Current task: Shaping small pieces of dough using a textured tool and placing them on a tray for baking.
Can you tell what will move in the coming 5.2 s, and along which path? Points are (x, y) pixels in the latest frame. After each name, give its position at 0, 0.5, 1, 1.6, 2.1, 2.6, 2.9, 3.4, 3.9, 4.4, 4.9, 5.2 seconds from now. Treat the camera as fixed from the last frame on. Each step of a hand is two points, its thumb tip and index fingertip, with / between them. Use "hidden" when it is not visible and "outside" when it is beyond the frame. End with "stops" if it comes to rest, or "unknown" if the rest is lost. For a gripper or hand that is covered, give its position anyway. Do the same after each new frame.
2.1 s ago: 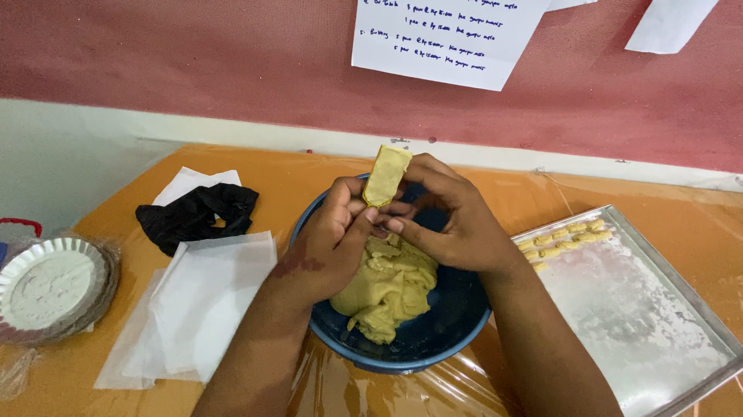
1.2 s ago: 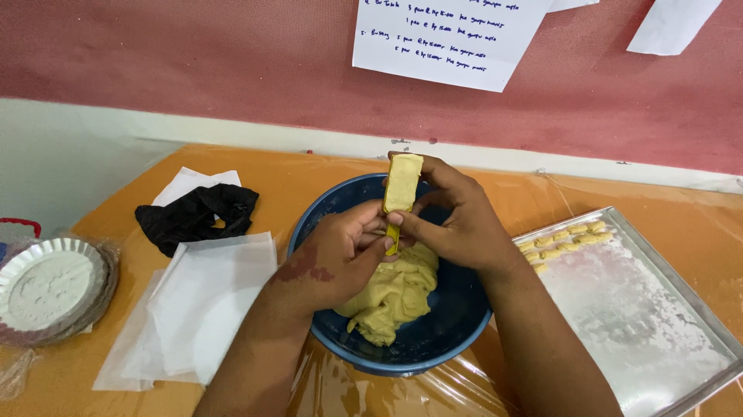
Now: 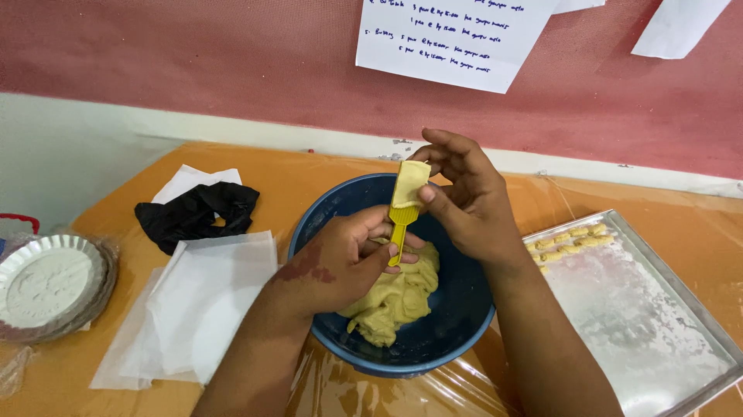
yellow ridged plastic paddle: (404, 210) (407, 215) (410, 217) (411, 217) (406, 211) (406, 211) (408, 211) (408, 208) (389, 187) stops
small piece of dough: (411, 184) (419, 189) (425, 186) (427, 184) (424, 174) (427, 171) (431, 167) (489, 142) (573, 218) (622, 262) (573, 272) (570, 271)
left hand: (395, 245)/(417, 215) (396, 250)/(418, 221) (398, 253)/(417, 227) (399, 255)/(419, 230) (395, 246)/(413, 220) (394, 248)/(413, 219) (395, 246)/(413, 220) (395, 246)/(415, 218) (389, 229)/(402, 196) (394, 230)/(407, 207) stops
right hand: (418, 187)/(428, 131) (419, 185)/(427, 130) (419, 187)/(431, 133) (428, 181)/(435, 140) (417, 181)/(434, 155) (418, 180)/(424, 152) (432, 173)/(432, 155) (478, 151)/(474, 135) outside (585, 261)/(585, 236) (566, 273)/(563, 268) (561, 270)/(562, 269)

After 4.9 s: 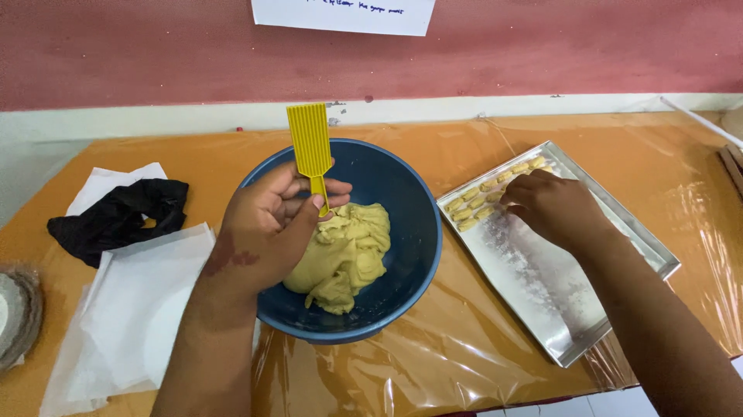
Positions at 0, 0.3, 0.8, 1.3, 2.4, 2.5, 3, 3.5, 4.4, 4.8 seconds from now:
yellow ridged plastic paddle: (312, 155) (312, 153) (305, 149) (249, 135) (296, 152) (299, 152) (303, 166) (299, 170) (299, 179) (298, 190)
small piece of dough: (502, 207) (495, 206) (478, 205) stops
small piece of dough: hidden hidden hidden hidden (343, 130) (345, 142) (348, 141) (329, 144) (309, 169) (312, 176)
left hand: (319, 197)/(334, 176) (320, 195)/(333, 172) (309, 191)/(325, 152) (266, 163)/(275, 148) (287, 182)/(305, 172) (285, 181)/(306, 174) (288, 182)/(306, 169) (290, 181)/(307, 176) (310, 182)/(314, 193) (320, 184)/(326, 182)
right hand: (511, 208)/(507, 205) (506, 207)/(507, 206) (514, 178)/(510, 175) (362, 227)/(319, 230) (335, 131)/(308, 128) (352, 122)/(323, 146) (331, 145)/(330, 129) (327, 143)/(319, 128) (316, 163)/(309, 152) (316, 167)/(309, 158)

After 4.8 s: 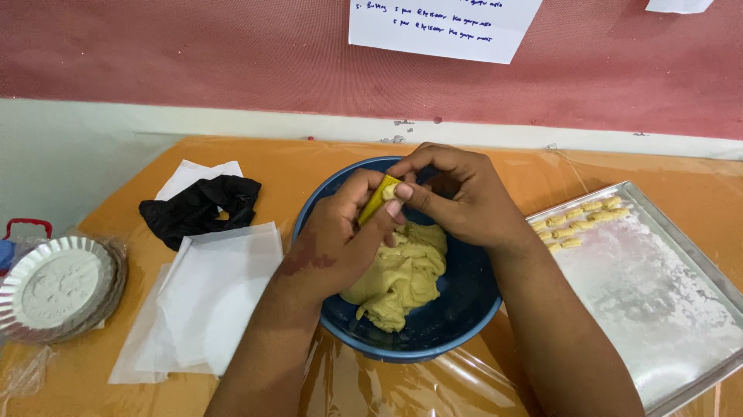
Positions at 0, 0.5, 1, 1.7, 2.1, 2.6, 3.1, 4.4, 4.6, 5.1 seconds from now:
small piece of dough: (390, 192) (391, 203) (396, 206) (398, 205) (388, 189) (383, 193) (383, 191) (395, 202) stops
left hand: (400, 201)/(403, 199) (398, 204)/(398, 227) (395, 208)/(398, 217) (397, 206)/(404, 220) (382, 198)/(392, 215) (389, 203)/(390, 217) (381, 200)/(387, 224) (378, 203)/(396, 222) (380, 196)/(396, 224) (389, 211)/(398, 221)
right hand: (395, 183)/(389, 174) (395, 191)/(393, 186) (394, 194)/(390, 187) (396, 184)/(395, 193) (388, 188)/(382, 183) (393, 192)/(387, 186) (395, 187)/(383, 182) (401, 181)/(396, 190) (398, 182)/(397, 194) (398, 181)/(391, 189)

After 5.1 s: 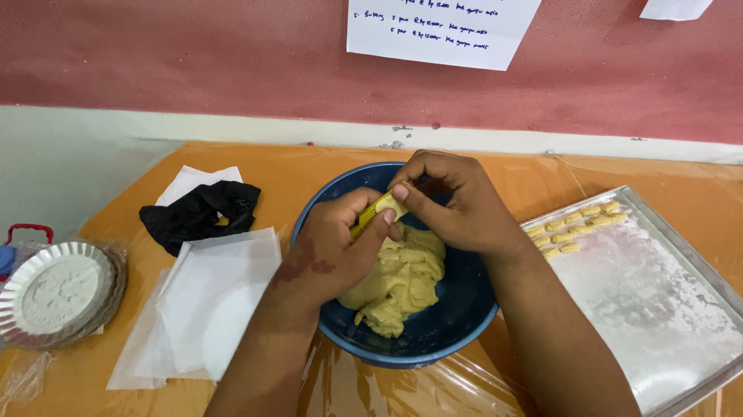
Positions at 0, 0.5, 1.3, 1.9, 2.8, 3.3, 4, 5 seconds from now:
yellow ridged plastic paddle: (368, 218) (367, 214) (368, 210) (370, 208) (387, 202) (371, 202) stops
small piece of dough: (390, 206) (390, 194) (391, 189) (392, 188) (397, 201) (393, 187) (392, 199) (393, 197)
left hand: (386, 216)/(396, 226) (384, 215)/(390, 227) (383, 215)/(394, 218) (379, 210)/(394, 218) (376, 202)/(392, 231) (377, 206)/(383, 227) (377, 199)/(373, 242) (384, 215)/(386, 232)
right hand: (396, 186)/(389, 194) (393, 183)/(382, 180) (394, 195)/(380, 174) (394, 202)/(383, 174) (400, 190)/(389, 188) (390, 201)/(382, 170) (406, 183)/(385, 185) (407, 177)/(390, 179)

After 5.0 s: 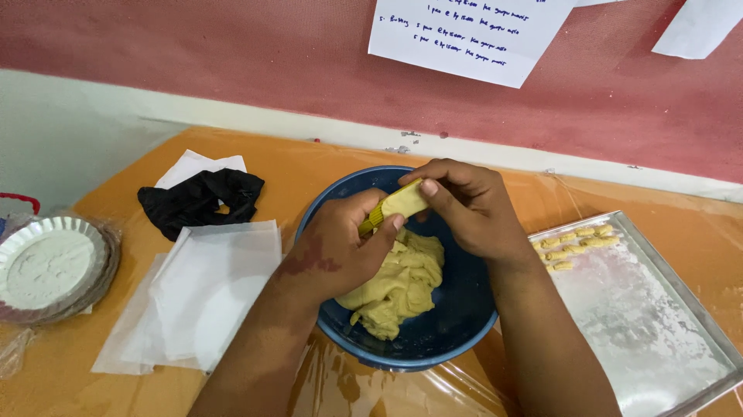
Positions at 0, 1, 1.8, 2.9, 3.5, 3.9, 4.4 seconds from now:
yellow ridged plastic paddle: (385, 208) (396, 201) (392, 201) (399, 196) stops
left hand: (397, 218)/(396, 235) (384, 200)/(396, 236) (399, 216)/(397, 231) (383, 204)/(387, 240) (387, 201)/(385, 243) (392, 204)/(391, 240) (388, 209)/(390, 239)
right hand: (422, 182)/(404, 183) (420, 190)/(406, 188) (427, 183)/(413, 177) (432, 179)/(418, 171) stops

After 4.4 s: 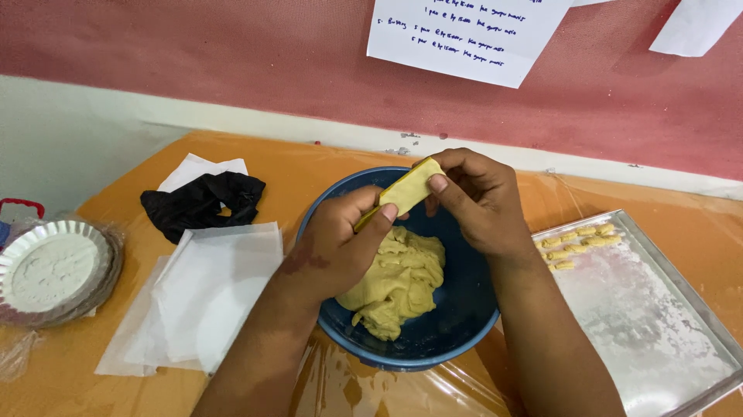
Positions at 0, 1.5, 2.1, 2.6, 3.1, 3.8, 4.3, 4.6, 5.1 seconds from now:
yellow ridged plastic paddle: (399, 195) (390, 201) (383, 199) (390, 215) (394, 223) (397, 204) (393, 195) (393, 195) (399, 194)
small piece of dough: (410, 189) (404, 195) (393, 195) (398, 214) (405, 222) (403, 201) (403, 189) stops
left hand: (387, 209)/(389, 238) (389, 198)/(382, 234) (386, 195)/(388, 222) (401, 218)/(388, 244) (404, 222)/(394, 257) (386, 195)/(385, 240) (392, 203)/(388, 241) (391, 209)/(383, 237) (382, 200)/(381, 243)
right hand: (433, 176)/(421, 170) (424, 184)/(410, 175) (417, 192)/(405, 169) (422, 190)/(407, 198) (425, 187)/(394, 200) (436, 184)/(395, 191) (414, 189)/(407, 184) (401, 199)/(397, 174) (402, 198)/(392, 169)

